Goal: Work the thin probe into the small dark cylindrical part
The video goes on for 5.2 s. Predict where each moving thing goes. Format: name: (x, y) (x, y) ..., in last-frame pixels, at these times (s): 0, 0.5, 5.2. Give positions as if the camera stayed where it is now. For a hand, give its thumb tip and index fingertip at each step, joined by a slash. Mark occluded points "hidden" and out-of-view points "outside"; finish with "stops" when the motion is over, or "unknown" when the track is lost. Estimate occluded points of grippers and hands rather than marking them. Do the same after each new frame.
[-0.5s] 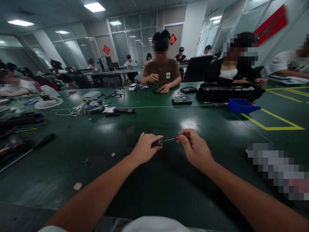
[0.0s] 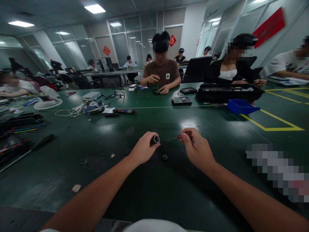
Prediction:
thin red-handled probe: (178, 137) (177, 137) (173, 142)
left hand: (159, 144)/(159, 137) (167, 160)/(166, 153) unknown
right hand: (182, 134)/(180, 134) (182, 134)/(180, 134) (176, 138)/(173, 140)

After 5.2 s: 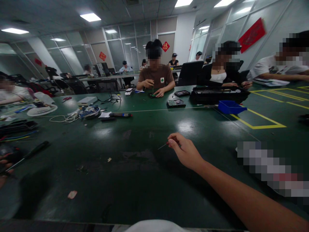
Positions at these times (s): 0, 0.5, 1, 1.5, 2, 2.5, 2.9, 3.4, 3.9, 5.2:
thin red-handled probe: (168, 143) (167, 143) (168, 143) (169, 139) (167, 139) (167, 139) (165, 142) (162, 151) (167, 142) (170, 138)
small dark cylindrical part: hidden (60, 148) (149, 144) (150, 143) (152, 144) stops
right hand: (170, 140)/(168, 141) (168, 141)/(167, 141) (167, 142)/(166, 143) (173, 137)/(170, 135) (172, 137)/(169, 136) (171, 138)/(169, 136) (169, 144)/(167, 141) (163, 158)/(160, 154) (169, 140)/(170, 143) (174, 133)/(172, 135)

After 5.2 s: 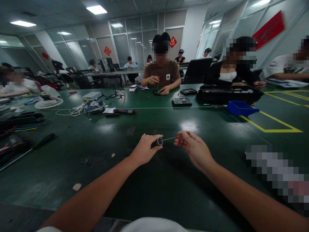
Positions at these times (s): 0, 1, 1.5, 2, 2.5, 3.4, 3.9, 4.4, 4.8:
right hand: (181, 132)/(179, 134) (180, 133)/(178, 135) (177, 135)/(180, 143) (177, 137)/(173, 136) (177, 136)/(177, 136) (180, 133)/(178, 138) (178, 134)/(178, 142) (179, 136)/(174, 139) (180, 136)/(175, 137)

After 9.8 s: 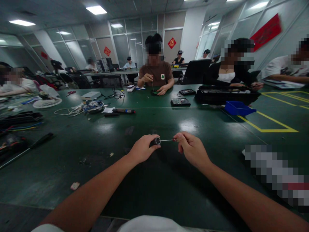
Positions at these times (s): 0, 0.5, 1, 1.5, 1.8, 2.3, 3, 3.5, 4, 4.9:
right hand: (176, 135)/(173, 138) (177, 133)/(177, 133) (181, 129)/(180, 132) (179, 131)/(177, 133) (177, 134)/(176, 137) (178, 135)/(173, 133) (181, 128)/(181, 134) (179, 130)/(177, 133) (177, 138)/(174, 141) (181, 129)/(180, 133)

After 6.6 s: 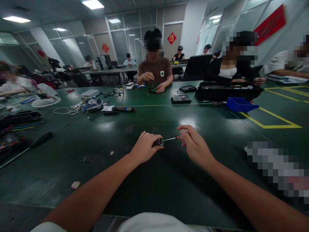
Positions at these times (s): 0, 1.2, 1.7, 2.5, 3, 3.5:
thin red-handled probe: (176, 138) (174, 135) (174, 138) (177, 134) (184, 125) (185, 125)
small round dark insert: hidden hidden hidden (163, 145) (172, 143) (173, 143)
left hand: (162, 147)/(162, 140) (161, 144)/(162, 137) (161, 146)/(162, 138) (158, 142)/(160, 135) (160, 143)/(163, 134) (175, 146)/(173, 141)
right hand: (180, 131)/(177, 130) (176, 131)/(179, 137) (179, 132)/(175, 128) (183, 126)/(181, 130) (193, 121)/(188, 122) (195, 121)/(190, 122)

